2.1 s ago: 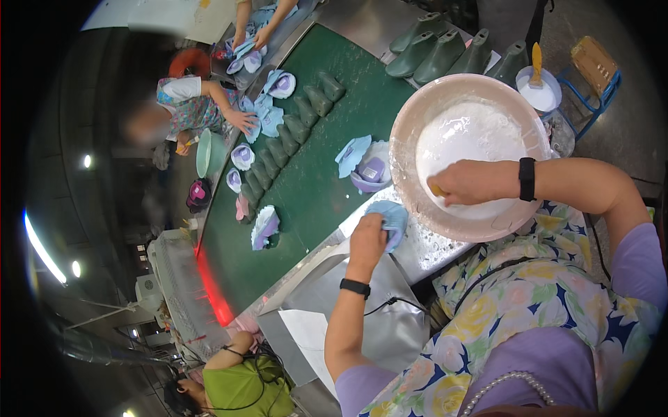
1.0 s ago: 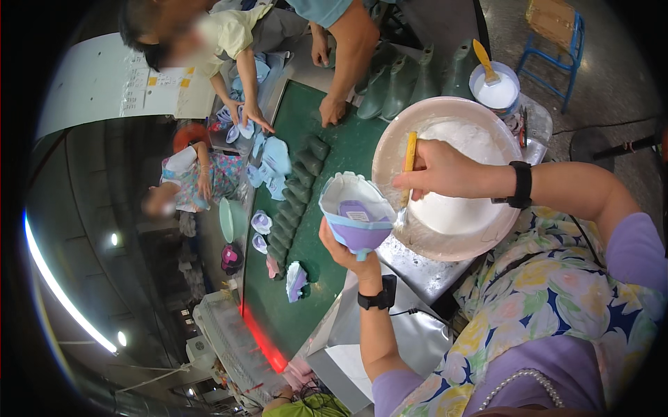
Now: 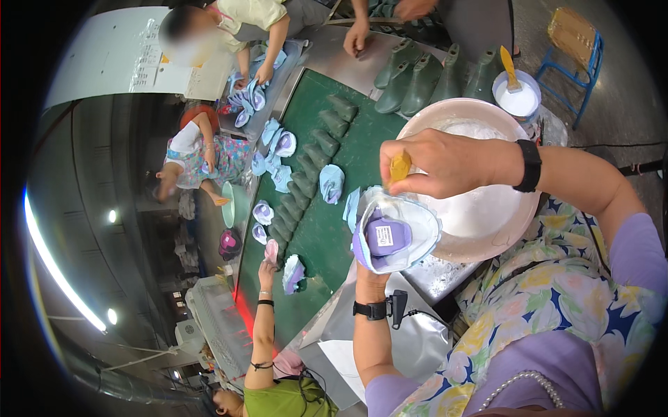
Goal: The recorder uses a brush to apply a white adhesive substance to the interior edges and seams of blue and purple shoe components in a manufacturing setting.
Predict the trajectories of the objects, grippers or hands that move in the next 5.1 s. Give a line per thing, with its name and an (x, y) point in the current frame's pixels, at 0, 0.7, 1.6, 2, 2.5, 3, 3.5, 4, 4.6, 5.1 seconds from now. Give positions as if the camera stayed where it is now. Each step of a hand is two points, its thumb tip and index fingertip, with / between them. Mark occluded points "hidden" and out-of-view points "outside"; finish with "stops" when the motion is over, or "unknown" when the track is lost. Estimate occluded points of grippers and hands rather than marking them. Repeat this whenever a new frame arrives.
yellow-handled glue brush: (398, 172) (426, 178) (427, 204) (431, 156) (433, 168) (412, 210) (412, 186) (409, 181) (414, 172) (427, 166)
blue and purple shoe upper: (395, 231) (310, 243) (294, 262) stops
blue and purple shoe upper: (331, 183) (331, 183) (318, 210) (374, 231) (380, 201) (396, 232) (399, 234) (393, 229) (310, 241) (298, 248)
left hand: (367, 226)/(374, 209) (314, 256)/(305, 254) (316, 212)/(310, 201) (356, 227)/(355, 211) (372, 212)/(350, 202) (381, 217)/(401, 211) (364, 226)/(385, 212) (365, 226)/(371, 208) (315, 247)/(310, 244) (323, 215)/(316, 211)
right hand: (403, 197)/(400, 179) (423, 183)/(421, 170) (432, 212)/(432, 202) (431, 172)/(436, 159) (423, 175)/(430, 166) (414, 226)/(410, 211) (419, 206)/(414, 193) (409, 200)/(404, 183) (414, 175)/(416, 164) (427, 171)/(427, 158)

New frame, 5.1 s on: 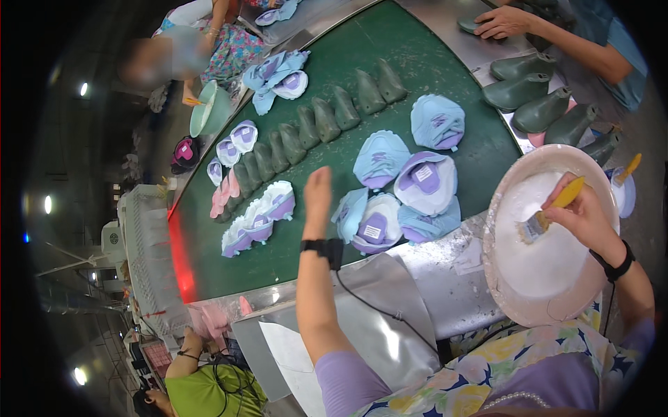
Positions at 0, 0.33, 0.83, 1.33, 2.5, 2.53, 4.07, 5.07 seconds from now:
yellow-handled glue brush: (550, 211) (552, 224) (546, 226) (590, 207) (567, 222) (561, 229) (581, 225) (558, 213)
blue and purple shoe upper: (381, 158) (377, 160) (414, 246) (520, 240) (495, 259) (499, 261) (542, 286) (244, 212)
left hand: (327, 177)/(319, 166) (378, 183)/(389, 167) (381, 214)/(391, 192) (480, 210)/(479, 182) (442, 215)/(450, 201) (442, 221)/(451, 206) (463, 230)/(475, 213) (269, 223)/(262, 213)
right hand: (548, 216)/(554, 202) (548, 233)/(555, 229) (544, 245)/(548, 234) (582, 224)/(586, 207) (564, 243)/(561, 234) (558, 244)/(557, 234) (575, 249)/(576, 236) (556, 210)/(560, 204)

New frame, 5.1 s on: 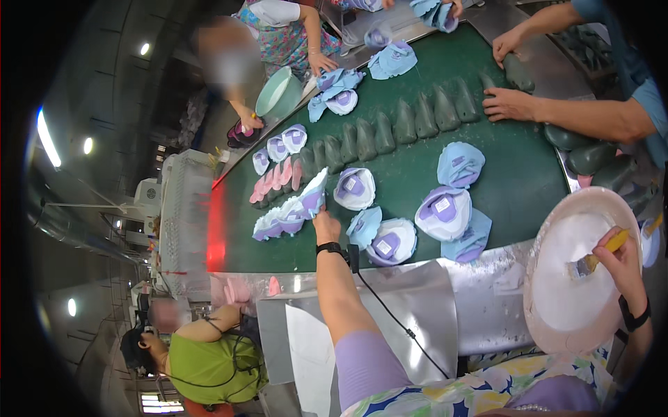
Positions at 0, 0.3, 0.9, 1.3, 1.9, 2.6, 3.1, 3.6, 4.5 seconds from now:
yellow-handled glue brush: (599, 254) (600, 243) (604, 246) (602, 249) (610, 262) (627, 271) (622, 258) (620, 264) (626, 234)
blue and purple shoe upper: (312, 194) (353, 179) (343, 192) (343, 192) (343, 192) (343, 192) (343, 192) (343, 192) hidden
blue and purple shoe upper: (355, 189) (355, 189) (355, 189) (386, 183) (372, 192) stops
small light blue shoe piece: (364, 226) (364, 226) (364, 226) (364, 226) (367, 217) (315, 355) stops
blue and purple shoe upper: (444, 213) (444, 213) (444, 213) (444, 213) (444, 213) (425, 220) (358, 319) (350, 308) hidden
blue and purple shoe upper: (469, 238) (469, 238) (469, 238) (469, 238) (469, 238) (474, 216) (391, 313) (397, 314) hidden
blue and purple shoe upper: (460, 165) (460, 165) (460, 165) (460, 165) (460, 165) (460, 165) (460, 165) (450, 199) (500, 257)
left hand: (328, 213)/(324, 202) (353, 200)/(355, 194) (331, 209)/(326, 207) (366, 185)/(352, 179) (365, 236)/(364, 221) (477, 235)/(467, 201) (390, 305)/(402, 281) (448, 205)/(455, 195) (515, 251)/(514, 224)
right hand: (598, 250)/(602, 246) (598, 241)/(602, 236) (602, 244)/(605, 240) (599, 247)/(603, 243) (611, 261)/(614, 257) (626, 273)/(628, 269) (621, 258)/(623, 253) (617, 272)/(623, 265) (621, 251)/(623, 237)

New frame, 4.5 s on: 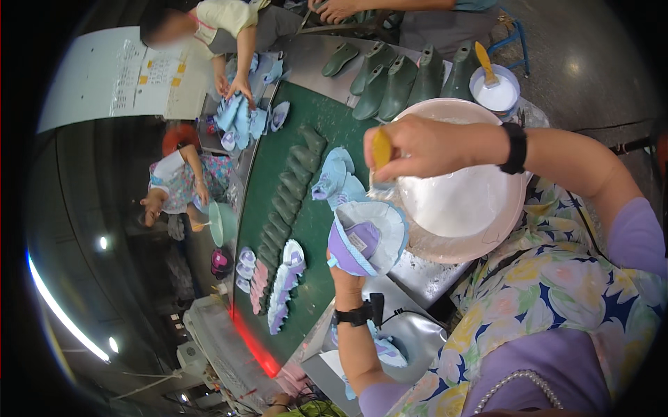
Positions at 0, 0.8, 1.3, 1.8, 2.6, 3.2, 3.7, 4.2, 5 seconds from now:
yellow-handled glue brush: (381, 160) (409, 171) (400, 238) (394, 254) (388, 190) (396, 190) (425, 183) (435, 219) (386, 171)
blue and purple shoe upper: (367, 238) (361, 227) (400, 254) (389, 263) (387, 247) (309, 255) (296, 254) stops
blue and purple shoe upper: (333, 173) (333, 173) (333, 173) (333, 173) (333, 173) (333, 173) (333, 173) (338, 239) (364, 245)
left hand: (352, 234)/(347, 217) (342, 232)/(334, 216) (384, 238)/(400, 225) (380, 235)/(398, 229) (360, 242)/(370, 227) (311, 264)/(307, 259) (294, 263)/(282, 261) (364, 239)/(366, 227) (340, 236)/(346, 222)
right hand: (383, 177)/(385, 163) (402, 187)/(406, 178) (410, 237)/(400, 239) (405, 255)/(395, 255) (399, 211)/(395, 199) (398, 199)/(395, 186) (425, 190)/(424, 179) (441, 228)/(438, 221) (388, 191)/(387, 177)

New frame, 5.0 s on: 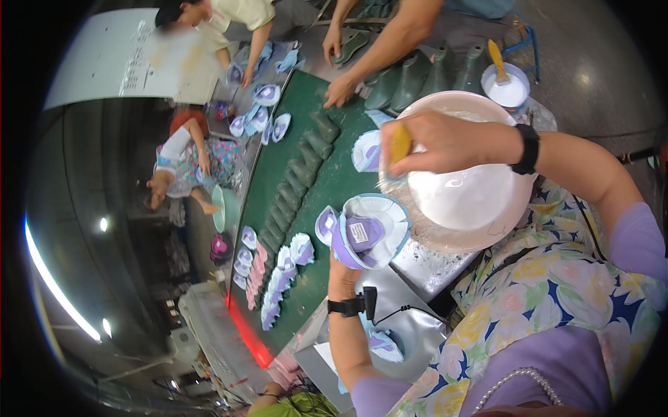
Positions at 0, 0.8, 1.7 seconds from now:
yellow-handled glue brush: (398, 152) (419, 155) (400, 186)
blue and purple shoe upper: (371, 230) (367, 211) (395, 233)
left hand: (345, 225)/(351, 212) (353, 212)/(347, 198) (373, 219)/(390, 209)
right hand: (399, 172)/(398, 159) (412, 176)/(412, 167) (407, 204)/(401, 192)

